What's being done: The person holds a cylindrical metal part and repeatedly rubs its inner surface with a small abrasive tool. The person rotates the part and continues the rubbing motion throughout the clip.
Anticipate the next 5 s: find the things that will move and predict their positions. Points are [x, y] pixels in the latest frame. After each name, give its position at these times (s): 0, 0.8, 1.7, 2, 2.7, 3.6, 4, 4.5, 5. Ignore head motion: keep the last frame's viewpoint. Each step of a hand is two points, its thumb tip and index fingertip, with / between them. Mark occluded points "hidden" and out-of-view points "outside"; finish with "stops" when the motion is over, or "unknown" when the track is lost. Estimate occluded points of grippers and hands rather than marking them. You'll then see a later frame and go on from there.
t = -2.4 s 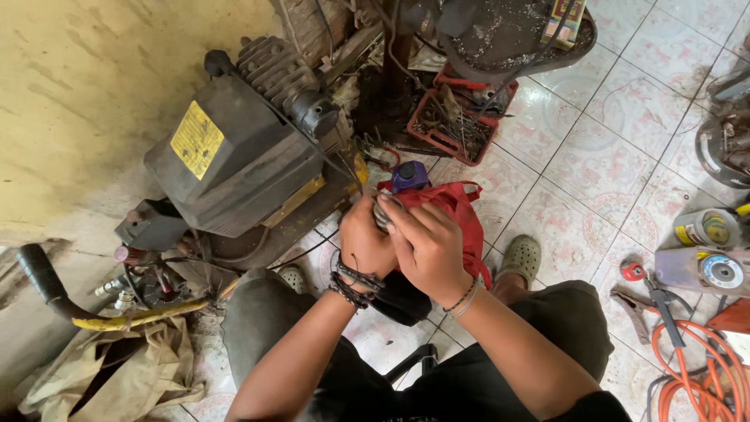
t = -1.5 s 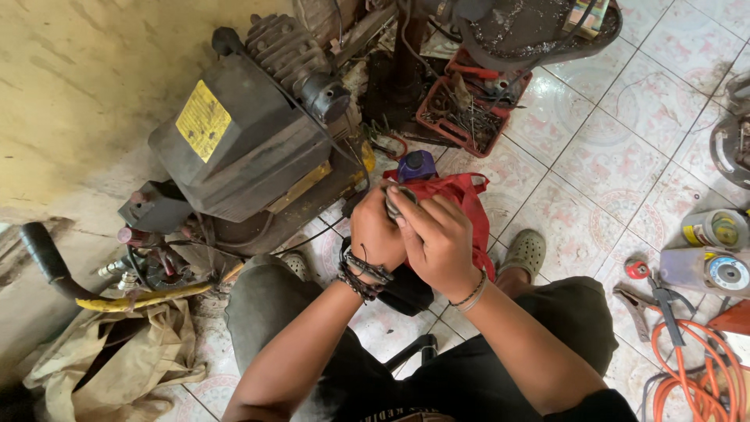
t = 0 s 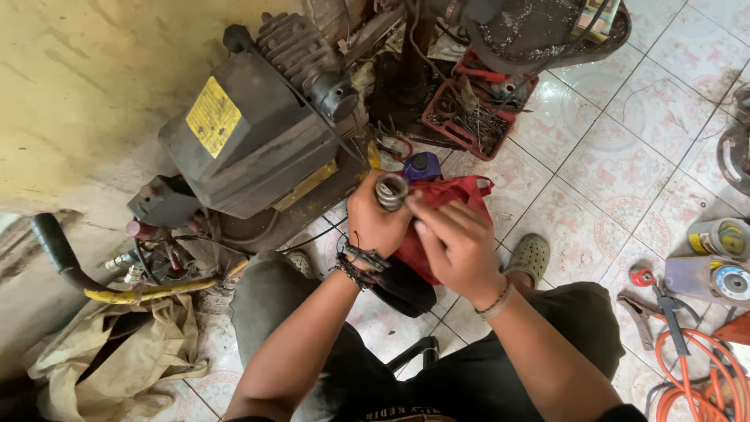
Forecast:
cylindrical metal part: [391, 191] [409, 209] [414, 202] [409, 206] [407, 212] [398, 206] [410, 214] [405, 215] [395, 207]
small flat abrasive tool: [402, 195] [456, 177] [442, 183] hidden hidden [398, 203] stops
left hand: [413, 191]/[402, 185] [440, 209]/[421, 204] [444, 205]/[430, 196] [435, 215]/[429, 206] [427, 220]/[419, 211] [426, 211]/[413, 202] [438, 225]/[424, 207] [429, 224]/[417, 207] [420, 208]/[411, 201]
right hand: [417, 221]/[405, 203] [468, 190]/[460, 166] [453, 198]/[442, 172] [425, 221]/[413, 200] [416, 220]/[399, 199] [413, 227]/[401, 205] [418, 229]/[403, 208] stops

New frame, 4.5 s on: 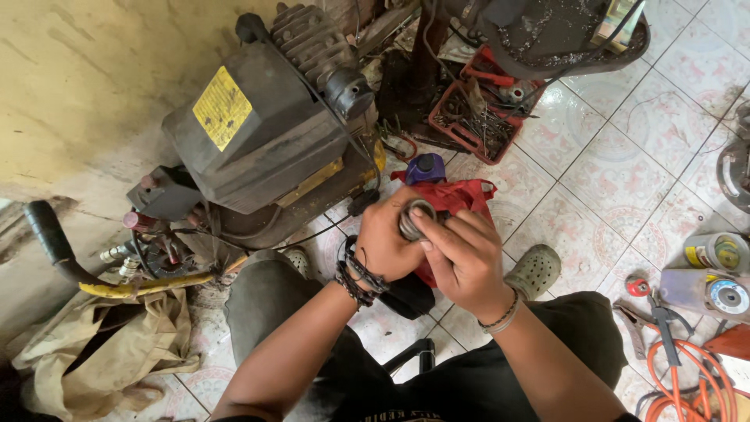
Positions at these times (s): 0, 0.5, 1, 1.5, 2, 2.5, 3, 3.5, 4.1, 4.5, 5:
small flat abrasive tool: [409, 210] [409, 211] hidden hidden hidden hidden [413, 206] [413, 206] [412, 206] [450, 195] [494, 182]
left hand: [440, 230]/[428, 211] [431, 213]/[422, 205] [444, 233]/[432, 213] [438, 227]/[428, 215] [438, 224]/[426, 216] [437, 225]/[424, 211] [433, 214]/[422, 203] [438, 219]/[428, 211] [436, 214]/[422, 204] [445, 226]/[433, 213] [433, 211]/[421, 208]
right hand: [427, 236]/[412, 215] [427, 238]/[413, 217] [432, 238]/[417, 215] [426, 239]/[410, 217] [423, 238]/[408, 217] [429, 233]/[414, 210] [430, 234]/[416, 213] [433, 233]/[417, 212] [430, 232]/[414, 213] [432, 231]/[417, 214] [505, 201]/[498, 174]

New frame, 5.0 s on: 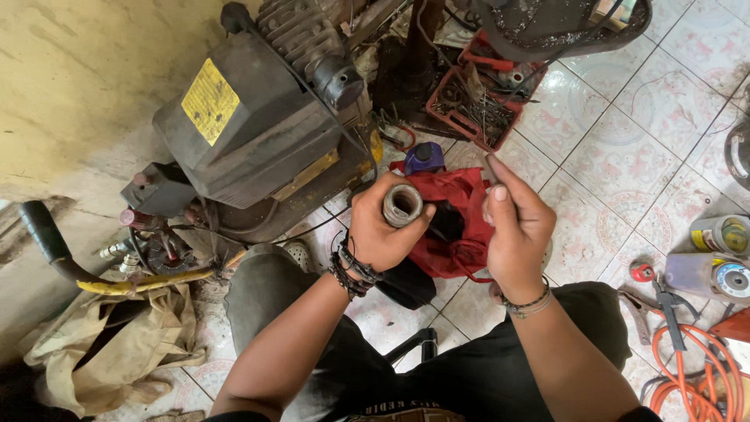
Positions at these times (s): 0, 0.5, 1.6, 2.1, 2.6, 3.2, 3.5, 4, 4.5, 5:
small flat abrasive tool: [490, 171] [444, 199] hidden [407, 206] [406, 206] [405, 206] [408, 205] [411, 204] [410, 206] [404, 211]
left hand: [427, 202]/[415, 199] [434, 211]/[424, 205] [444, 226]/[432, 204] [433, 212]/[420, 202] [434, 211]/[423, 202] [435, 216]/[421, 203] [437, 215]/[427, 207] [419, 206]/[414, 195] [429, 209]/[418, 202] [430, 215]/[421, 205]
right hand: [501, 190]/[494, 163] [455, 213]/[444, 189] [430, 231]/[413, 210] [428, 234]/[408, 215] [428, 231]/[410, 212] [426, 231]/[408, 211] [424, 228]/[404, 207] [432, 229]/[416, 213] [433, 227]/[418, 206] [424, 235]/[408, 218]

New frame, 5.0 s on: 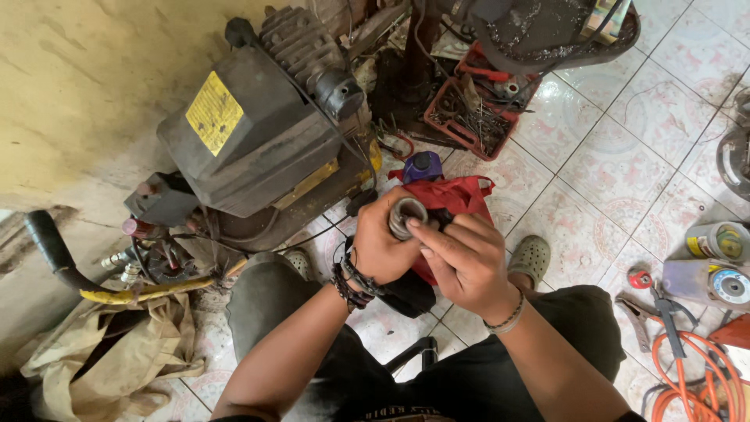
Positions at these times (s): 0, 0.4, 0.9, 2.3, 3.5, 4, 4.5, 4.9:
cylindrical metal part: [407, 218] [418, 225] [406, 219] [411, 217] [403, 211] [427, 229] [417, 228] [400, 206]
small flat abrasive tool: [407, 219] [424, 212] [445, 202] [410, 215] [427, 217] [410, 217] [394, 219] [509, 167]
left hand: [432, 223]/[423, 213] [445, 234]/[436, 217] [435, 224]/[423, 212] [441, 222]/[432, 210] [428, 214]/[421, 209] [447, 241]/[440, 227] [428, 223]/[435, 209] [430, 208]/[409, 190]
right hand: [427, 243]/[411, 226] [431, 241]/[415, 222] [460, 219]/[445, 194] [428, 238]/[411, 219] [444, 231]/[426, 207] [428, 240]/[410, 218] [419, 240]/[400, 223] [526, 184]/[513, 156]

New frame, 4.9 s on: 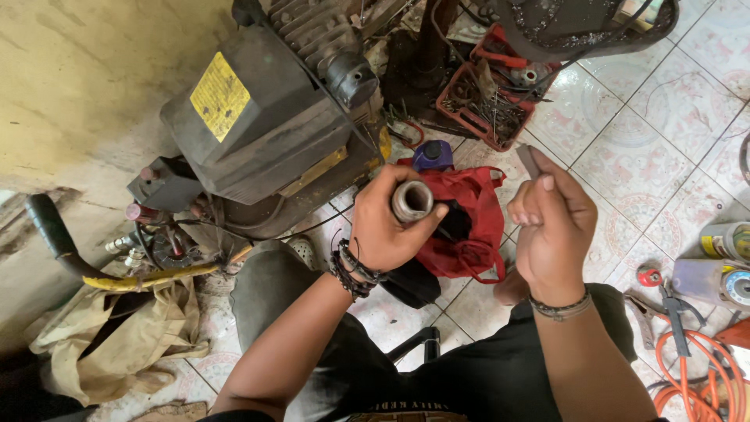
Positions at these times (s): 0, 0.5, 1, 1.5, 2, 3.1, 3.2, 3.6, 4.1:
cylindrical metal part: [411, 202] [421, 210] [425, 221] [425, 217] [422, 202] [420, 194] [417, 198] [414, 194] [408, 191]
small flat abrasive tool: [529, 163] [430, 221] [426, 223] hidden hidden hidden hidden hidden [478, 171]
left hand: [442, 205]/[421, 185] [450, 219]/[442, 210] [453, 235]/[448, 221] [455, 227]/[447, 215] [443, 197]/[432, 194] [434, 186]/[426, 192] [430, 191]/[421, 197] [430, 184]/[419, 189] [439, 194]/[424, 189]
right hand: [546, 182]/[533, 152] [456, 243]/[441, 221] [450, 244]/[429, 227] [445, 235]/[428, 215] [438, 227]/[432, 197] [437, 212]/[431, 184] [432, 213]/[425, 183] [430, 213]/[424, 185] [496, 192]/[479, 165]

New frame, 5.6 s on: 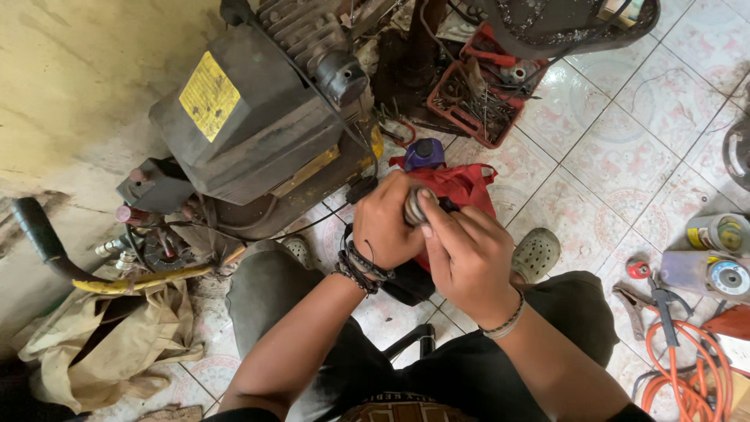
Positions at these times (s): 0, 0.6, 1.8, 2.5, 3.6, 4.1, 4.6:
cylindrical metal part: [415, 206] [412, 195] [419, 220] [420, 226] [423, 237] [411, 226] [419, 214]
small flat abrasive tool: hidden hidden [429, 197] hidden [418, 216] [453, 218] [435, 206]
left hand: [432, 201]/[424, 195] [424, 208]/[410, 183] [442, 241]/[430, 227] [440, 251]/[435, 235] [448, 257]/[440, 242] [441, 252]/[432, 241] [444, 217]/[432, 210]
right hand: [429, 223]/[417, 196] [430, 214]/[420, 188] [447, 209]/[430, 192] [439, 244]/[415, 231] [447, 233]/[427, 215] [477, 227]/[455, 209] [447, 224]/[435, 199]

